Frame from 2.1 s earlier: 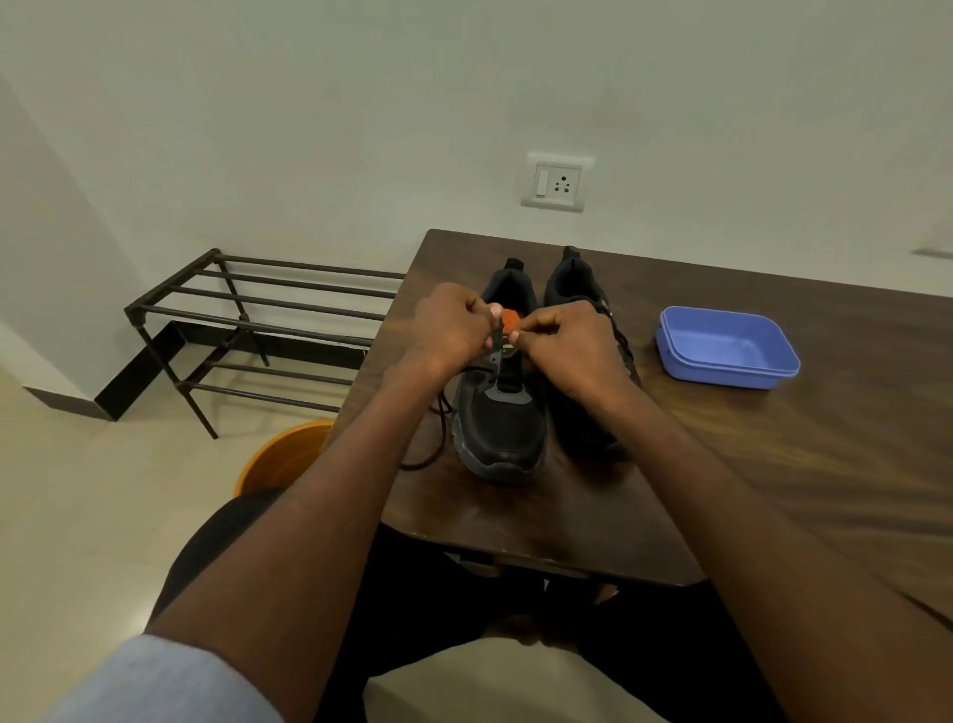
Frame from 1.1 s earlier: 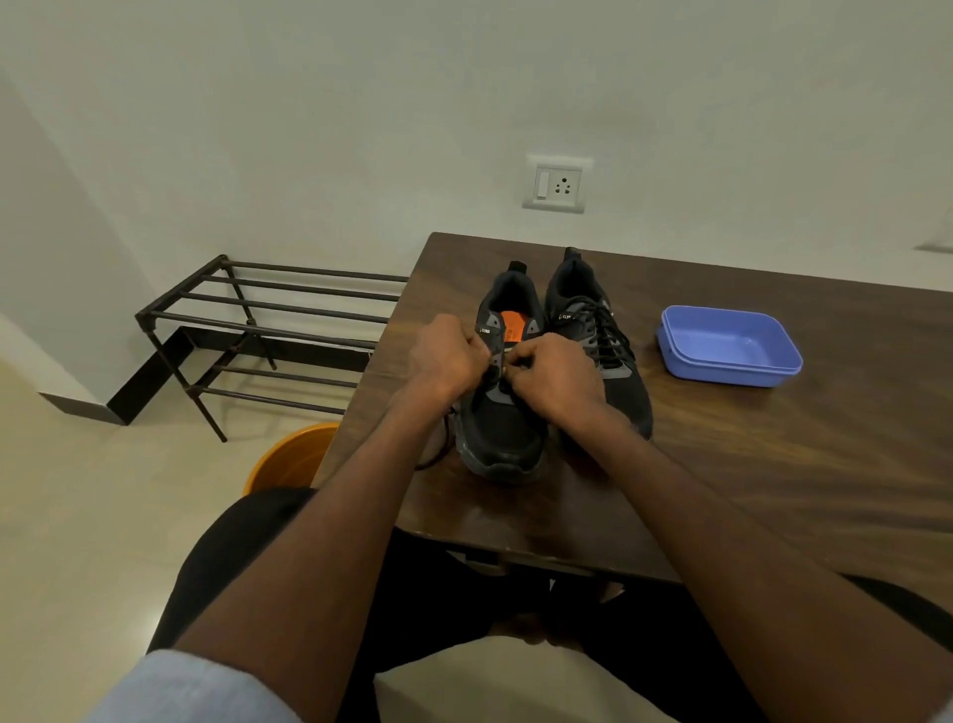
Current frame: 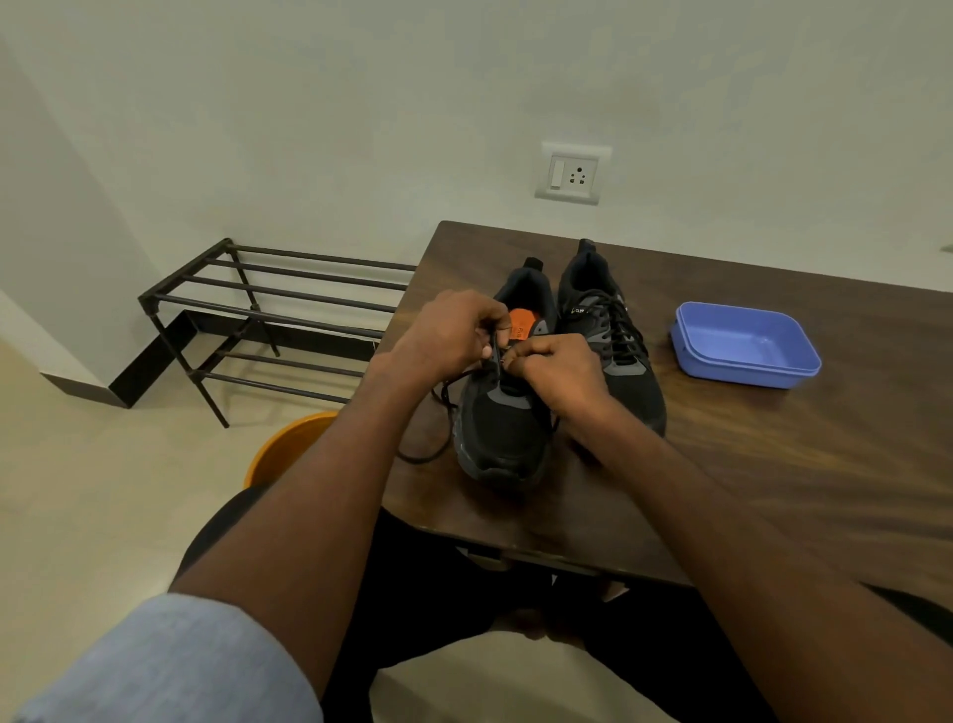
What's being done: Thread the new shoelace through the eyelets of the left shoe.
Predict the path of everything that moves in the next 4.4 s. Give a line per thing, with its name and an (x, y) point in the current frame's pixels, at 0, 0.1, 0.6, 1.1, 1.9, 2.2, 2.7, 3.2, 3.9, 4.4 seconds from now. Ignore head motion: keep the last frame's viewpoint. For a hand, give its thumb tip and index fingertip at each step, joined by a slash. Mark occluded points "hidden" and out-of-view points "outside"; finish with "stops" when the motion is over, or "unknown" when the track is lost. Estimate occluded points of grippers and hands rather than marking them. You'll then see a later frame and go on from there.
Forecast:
black shoelace: (496, 358) (498, 359) (492, 360) (474, 358) (480, 354) (471, 348) (478, 341) (468, 352) (511, 348) (518, 347)
left hand: (478, 346)/(499, 347) (481, 348)/(501, 349) (487, 347)/(482, 353) (484, 300)/(469, 310) (480, 341)/(472, 346) (451, 259)/(446, 271) (444, 282)/(452, 293) (439, 319)/(433, 322) (514, 268)/(527, 284) (538, 258)/(557, 273)
right hand: (507, 360)/(498, 356) (509, 362)/(500, 357) (496, 372)/(489, 362) (489, 391)/(510, 314) (492, 391)/(509, 311) (490, 391)/(512, 311) (490, 392)/(511, 313) (456, 368)/(484, 390) (595, 283)/(581, 280) (569, 299)/(561, 297)

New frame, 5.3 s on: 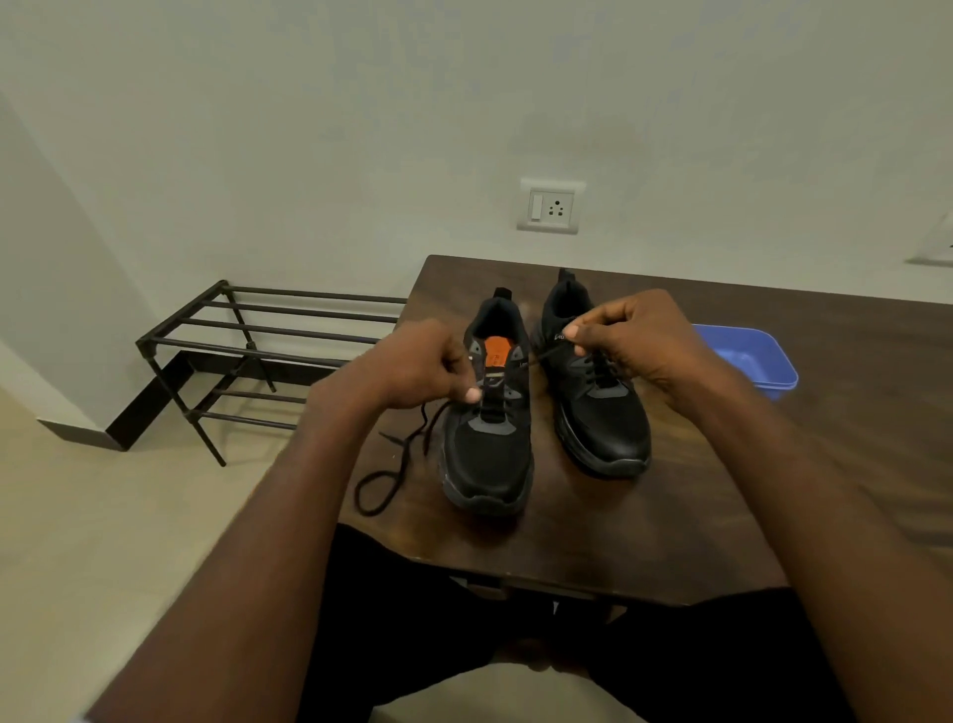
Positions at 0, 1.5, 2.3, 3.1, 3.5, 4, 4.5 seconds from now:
black shoelace: (506, 370) (505, 389) (518, 387) (504, 383) (505, 386) stops
left hand: (479, 392)/(470, 390) (497, 375)/(503, 380) (504, 379)/(501, 397) (466, 370)/(496, 372) (470, 370)/(497, 372) (467, 377)/(497, 376) (473, 377)/(495, 379)
right hand: (572, 330)/(570, 333) (531, 384)/(516, 361) (532, 380)/(517, 363) (584, 307)/(571, 312) (518, 386)/(522, 381) (554, 344)/(558, 318) (554, 364)/(551, 337)

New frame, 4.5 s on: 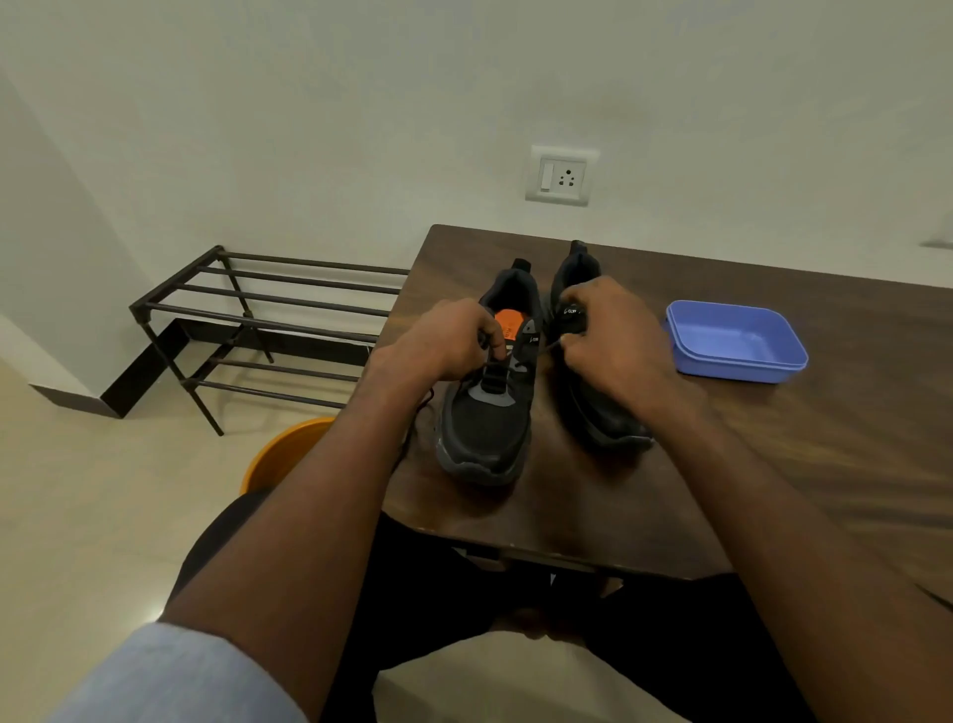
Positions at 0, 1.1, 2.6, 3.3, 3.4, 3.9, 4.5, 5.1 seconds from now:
black shoelace: (518, 362) (501, 354) (502, 347) (497, 351) (498, 352) (489, 359) (485, 348) (479, 336)
left hand: (480, 350)/(502, 352) (493, 255)/(507, 297) (503, 295)/(499, 313) (490, 335)/(474, 345) (494, 335)/(475, 348) (469, 342)/(476, 352) (456, 285)/(469, 289) (444, 236)/(455, 243)
right hand: (565, 337)/(562, 310) (521, 301)/(513, 280) (516, 320)/(507, 314) (502, 343)/(508, 331) (502, 344)/(508, 333) (496, 347)/(498, 339) (489, 362)/(499, 321) (486, 380)/(507, 310)

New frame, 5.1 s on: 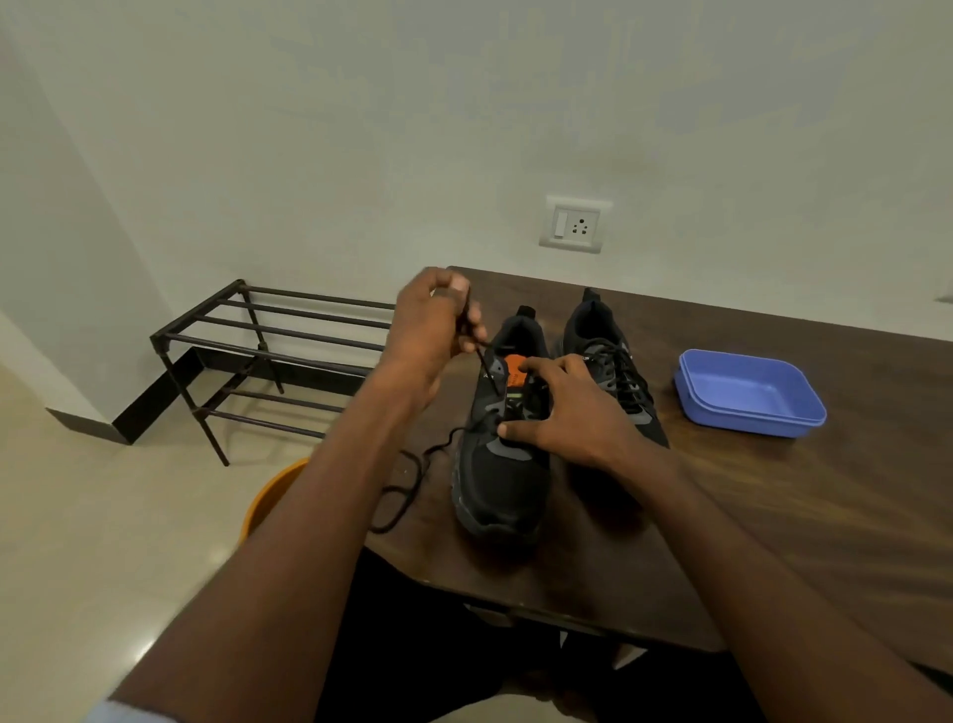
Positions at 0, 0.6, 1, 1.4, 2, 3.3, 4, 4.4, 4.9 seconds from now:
black shoelace: (493, 383) (482, 392) (488, 396) (464, 418) (508, 397) (520, 391) (508, 395) (520, 403) (520, 407)
left hand: (461, 285)/(472, 293) (485, 338)/(472, 338) (474, 357)/(475, 367) (466, 367)/(461, 373) (454, 404)/(447, 398) (532, 378)/(533, 369) (505, 371)/(509, 380) (514, 378)/(519, 384) (520, 388)/(524, 386)
right hand: (497, 427)/(520, 356) (500, 426)/(522, 354) (503, 428)/(525, 355) (467, 431)/(477, 409) (577, 319)/(581, 314) (561, 363)/(553, 364) (557, 366)/(538, 345) (552, 398)/(534, 371) (550, 396)/(540, 377)

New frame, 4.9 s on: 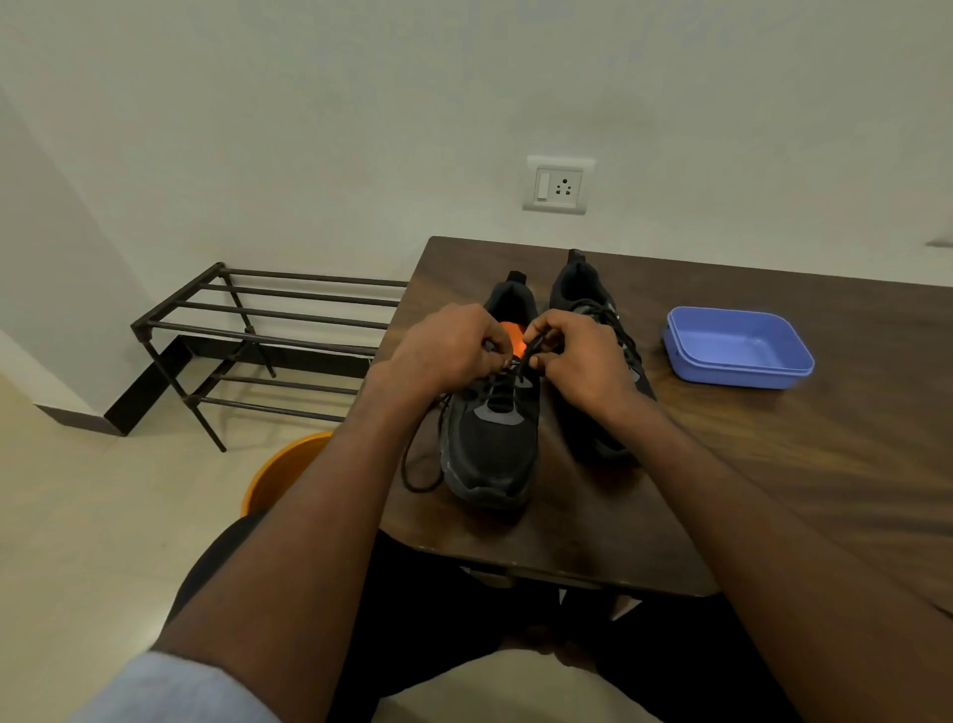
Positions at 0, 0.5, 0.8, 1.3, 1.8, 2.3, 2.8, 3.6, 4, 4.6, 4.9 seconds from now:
left hand: (504, 353)/(509, 352) (505, 357)/(516, 352) (511, 356)/(511, 355) (507, 352)/(504, 358) (482, 351)/(508, 343) (475, 346)/(506, 344) (476, 349)/(507, 349) (480, 354)/(511, 348) (480, 353)/(510, 346) (484, 242)/(532, 301) (504, 239)/(535, 271)
right hand: (536, 360)/(525, 340) (534, 359)/(524, 339) (533, 359)/(524, 338) (538, 358)/(525, 338) (517, 365)/(520, 371) (564, 308)/(579, 293) (624, 287)/(655, 252) (523, 369)/(530, 375) (548, 354)/(551, 363) (526, 283)/(514, 276) (581, 248)/(583, 242)

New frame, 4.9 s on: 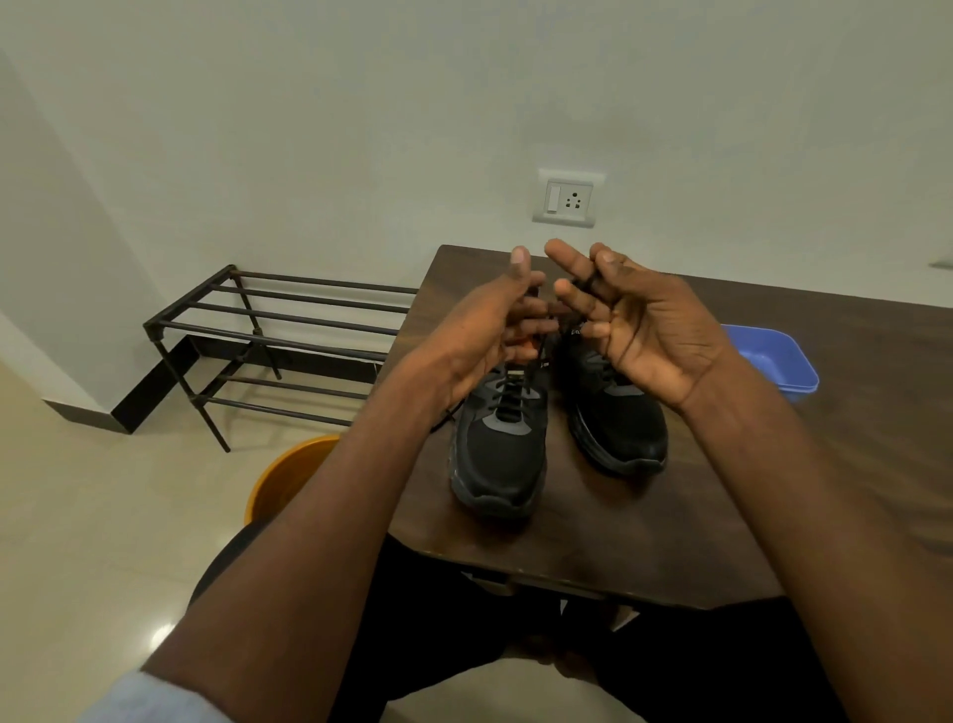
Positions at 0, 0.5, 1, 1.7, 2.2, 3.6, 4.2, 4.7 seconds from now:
black shoelace: (521, 367) (514, 369) (514, 372) (516, 367) (511, 378) (494, 371) (499, 381) (497, 380)
left hand: (520, 252)/(547, 283) (506, 285)/(515, 292) (520, 317)/(518, 324) (513, 354)/(497, 355) (512, 354)/(492, 362) (491, 308)/(485, 319) (499, 358)/(489, 363) (500, 355)/(489, 359)
right hand: (594, 263)/(597, 257) (642, 326)/(628, 331) (546, 339)/(541, 344) (536, 346)/(529, 337) (517, 357)/(520, 358) (510, 397)/(523, 345) stops

